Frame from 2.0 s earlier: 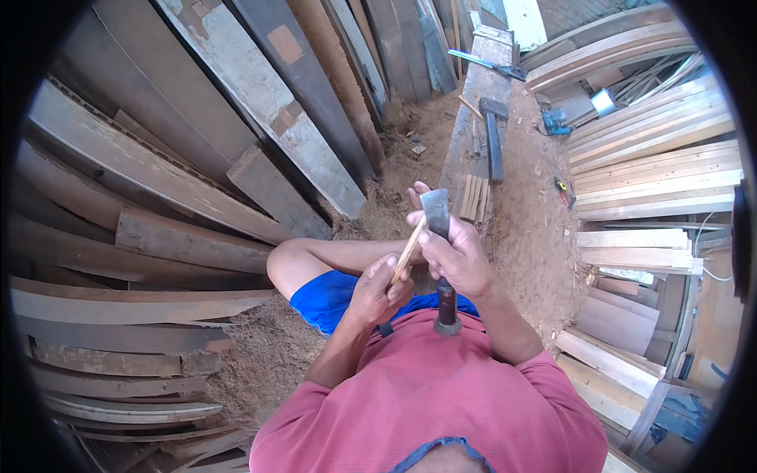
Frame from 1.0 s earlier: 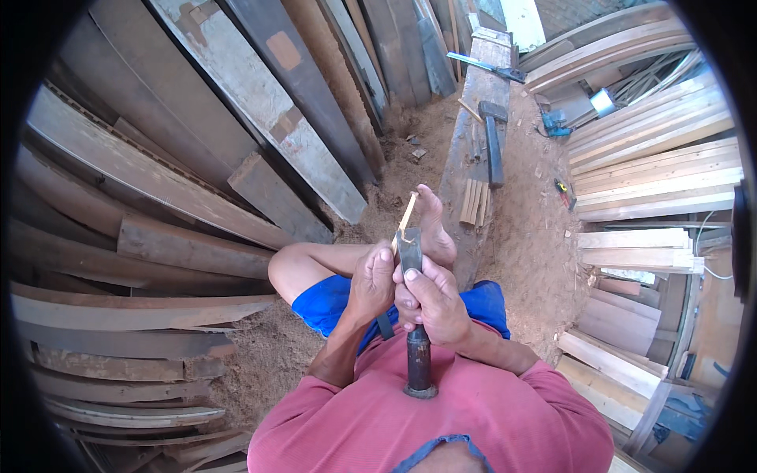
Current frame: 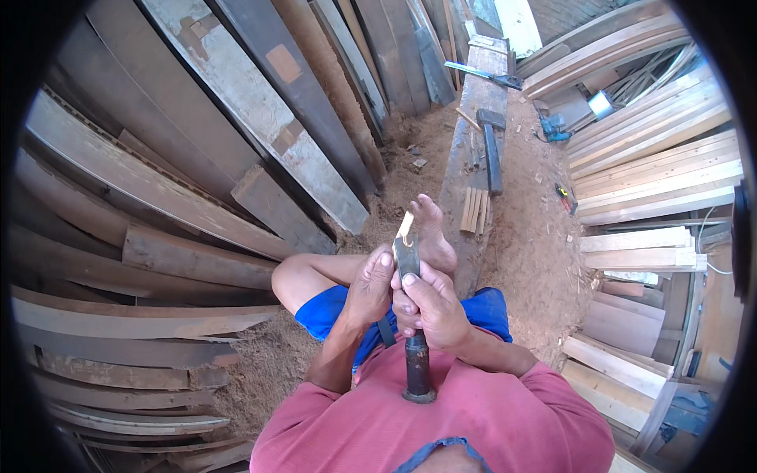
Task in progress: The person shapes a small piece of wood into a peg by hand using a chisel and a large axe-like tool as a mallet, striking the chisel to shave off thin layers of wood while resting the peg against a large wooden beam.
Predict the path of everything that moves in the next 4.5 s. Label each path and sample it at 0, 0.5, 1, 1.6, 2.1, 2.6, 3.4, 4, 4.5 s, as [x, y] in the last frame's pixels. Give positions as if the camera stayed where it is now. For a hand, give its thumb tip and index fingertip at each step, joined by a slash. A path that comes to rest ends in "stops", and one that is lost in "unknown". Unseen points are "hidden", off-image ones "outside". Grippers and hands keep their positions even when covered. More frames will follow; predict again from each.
wide chisel with dark handle: [413, 317] [454, 259] [461, 253] [398, 311] [408, 317] [421, 289] [470, 305] [455, 253] [452, 251]
tapered wooden peg: [401, 236] [417, 248] [421, 251] [397, 206] [404, 214] [395, 214] [414, 310] [425, 255] [421, 255]
left hand: [391, 253]/[402, 271] [401, 259]/[415, 257] [402, 264]/[416, 279] [378, 220]/[391, 230] [379, 240]/[399, 252] [380, 228]/[396, 243] [399, 318]/[399, 333] [409, 265]/[424, 281] [411, 258]/[425, 274]
right hand: [415, 273]/[405, 280] [435, 233]/[436, 223] [440, 226]/[438, 226] [391, 261]/[382, 269] [400, 275]/[389, 287] [423, 252]/[409, 256] [485, 272]/[470, 279] [439, 222]/[437, 223] [431, 219]/[430, 221]

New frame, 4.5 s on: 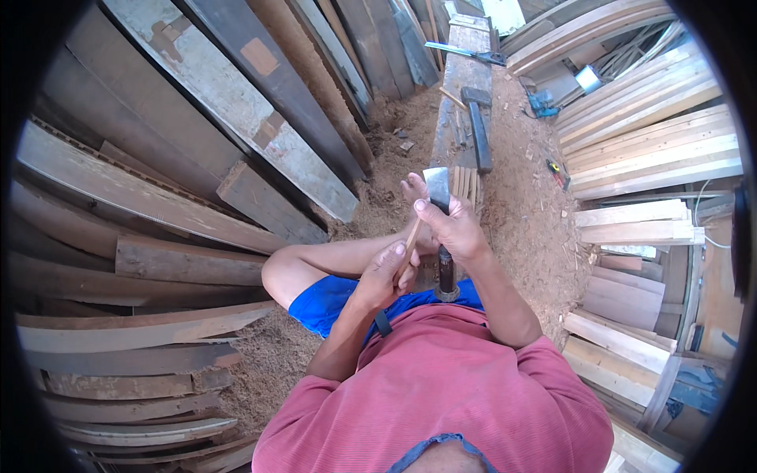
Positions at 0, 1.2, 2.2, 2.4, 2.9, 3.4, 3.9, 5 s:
wide chisel with dark handle: [444, 235] [465, 286] [443, 247] [453, 234] [458, 234] [455, 240] [467, 247] [504, 262]
tapered wooden peg: [412, 241] [381, 278] [409, 219] [424, 218] [421, 236] [423, 234] [401, 227] [438, 168]
left hand: [402, 245]/[417, 261] [373, 281]/[382, 299] [391, 238]/[405, 243] [411, 238]/[419, 233] [408, 247]/[421, 249] [409, 243]/[422, 255] [396, 232]/[412, 235] [442, 188]/[441, 189]
right hand: [420, 204]/[419, 205] [471, 240]/[460, 244] [427, 214]/[424, 206] [435, 204]/[432, 189] [443, 205]/[437, 192] [439, 207]/[435, 213] [466, 208]/[457, 203] [501, 232]/[497, 238]

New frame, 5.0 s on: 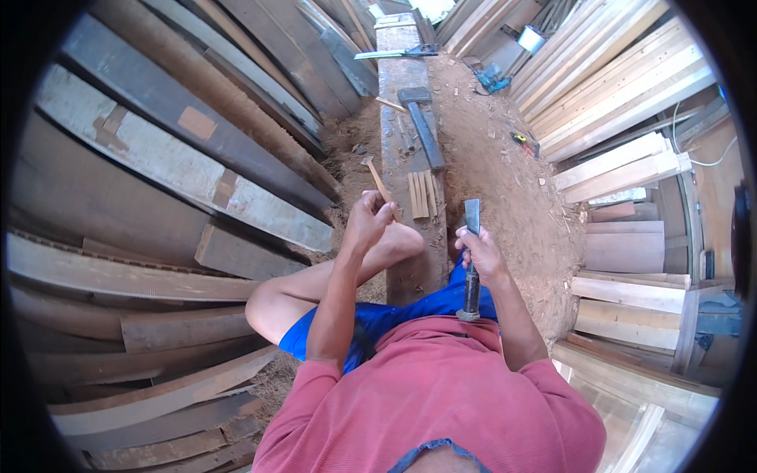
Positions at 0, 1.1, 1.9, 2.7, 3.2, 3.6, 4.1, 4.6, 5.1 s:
wide chisel with dark handle: [472, 260] [455, 234] [453, 225] [366, 316] [401, 309] [384, 298] [425, 316] [372, 321] [364, 313]
tapered wooden peg: [381, 187] [406, 160] stops
wooden peg blank with dark stripe: [431, 193] [438, 197] [409, 239] [355, 208] [369, 301] [360, 216] [379, 302] [365, 217] [350, 212]
left hand: [392, 204]/[392, 205] [393, 186]/[381, 175] [380, 255]/[375, 242] [345, 225]/[359, 239] [372, 300]/[378, 309] [342, 233]/[362, 242] [364, 304]/[372, 318] [344, 241]/[364, 250] [334, 238]/[352, 254]
right hand: [461, 232]/[459, 238] [445, 219]/[448, 221] [448, 225]/[446, 227] [356, 273]/[347, 275] [411, 273]/[399, 281] [376, 255]/[369, 257] [419, 275]/[408, 278] [361, 281]/[354, 286] [351, 273]/[345, 279]

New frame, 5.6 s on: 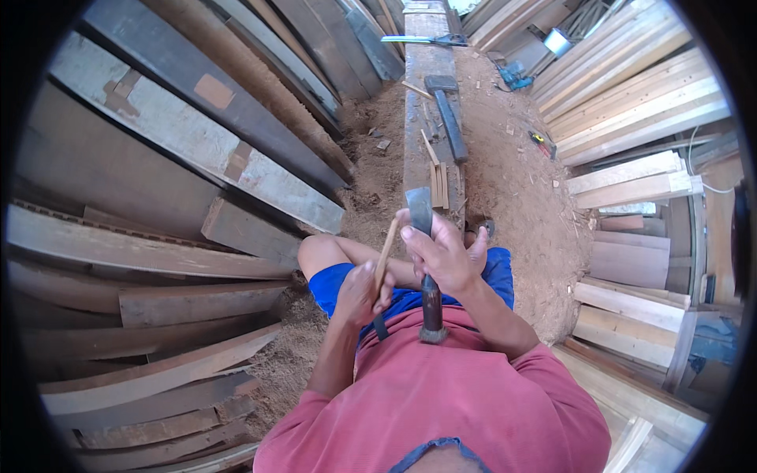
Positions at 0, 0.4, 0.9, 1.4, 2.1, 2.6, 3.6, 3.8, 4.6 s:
wide chisel with dark handle: [427, 265] [418, 257] [390, 311] [404, 291] [446, 270] [421, 298] [387, 303] [390, 309] [391, 310]
wooden peg blank with dark stripe: [386, 253] [386, 225] [378, 216] [374, 214] [372, 265] [394, 296] [384, 199] [387, 213] [380, 223]
left hand: [364, 261]/[386, 281] [374, 230]/[393, 247] [363, 241]/[383, 244] [362, 231]/[381, 245] [370, 275]/[379, 285] [377, 286]/[382, 298] [363, 217]/[378, 230] [372, 254]/[376, 259] [363, 254]/[376, 261]
right hand: [409, 231]/[401, 226] [420, 209]/[408, 207] [378, 269]/[370, 276] [398, 239]/[390, 248] [451, 223]/[441, 228] [416, 259]/[405, 266] [382, 248]/[370, 253] [394, 257]/[383, 264] [390, 261]/[381, 267]

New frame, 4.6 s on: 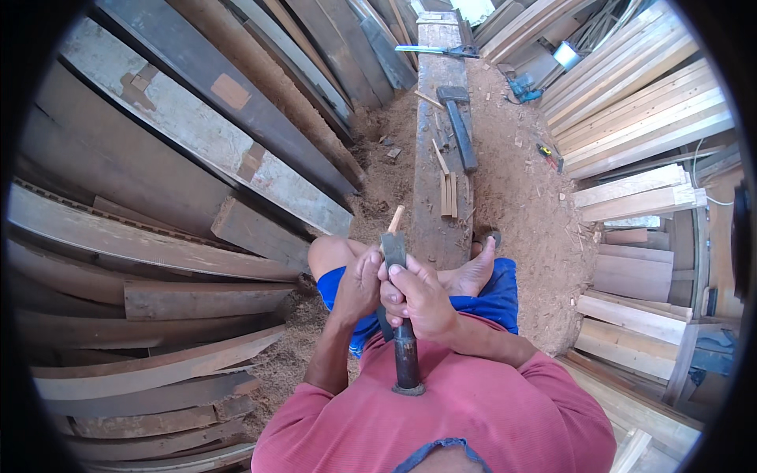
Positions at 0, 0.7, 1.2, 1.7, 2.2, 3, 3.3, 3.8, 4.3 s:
wide chisel with dark handle: [401, 312] [397, 308] [477, 285] [474, 273] [423, 304] [507, 271] [462, 245] [464, 239] [414, 310]
wooden peg blank with dark stripe: [393, 228] [394, 214] [367, 292] [409, 220] [413, 210] [398, 281] [431, 242] [433, 238] [411, 200]
left hand: [375, 257]/[386, 265] [375, 228]/[388, 242] [367, 297]/[372, 307] [398, 234]/[408, 237] [401, 223]/[411, 233] [393, 285]/[406, 297] [418, 247]/[434, 256] [418, 253]/[432, 271] [389, 214]/[402, 234]
right hand: [402, 264]/[394, 270] [390, 261]/[382, 265] [485, 242]/[475, 242] [482, 238]/[470, 234] [420, 256]/[409, 258] [518, 232]/[506, 231] [446, 218]/[445, 218] [447, 209]/[446, 214] [406, 264]/[397, 269]

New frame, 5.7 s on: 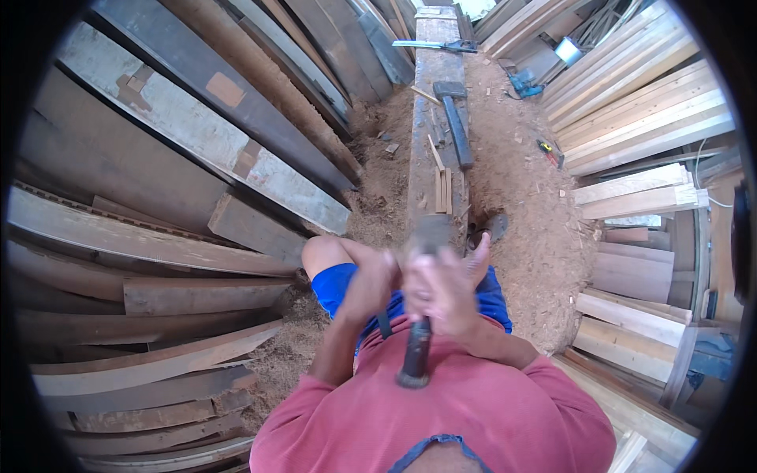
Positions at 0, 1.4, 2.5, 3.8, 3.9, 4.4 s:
wide chisel with dark handle: [423, 302] [427, 261] [449, 261] [395, 314] [398, 314] [444, 281]
wooden peg blank with dark stripe: [395, 265] [381, 214] [421, 247] [387, 213] [388, 215] [384, 249]
left hand: [392, 262]/[395, 278] [361, 258]/[393, 240] [414, 264]/[409, 266] [371, 230]/[384, 248] [374, 234]/[389, 249] [372, 256]/[386, 272]
right hand: [425, 262]/[415, 269] [411, 276]/[403, 238] [440, 227]/[434, 227] [385, 269]/[375, 276] [389, 268]/[378, 275] [454, 232]/[445, 231]

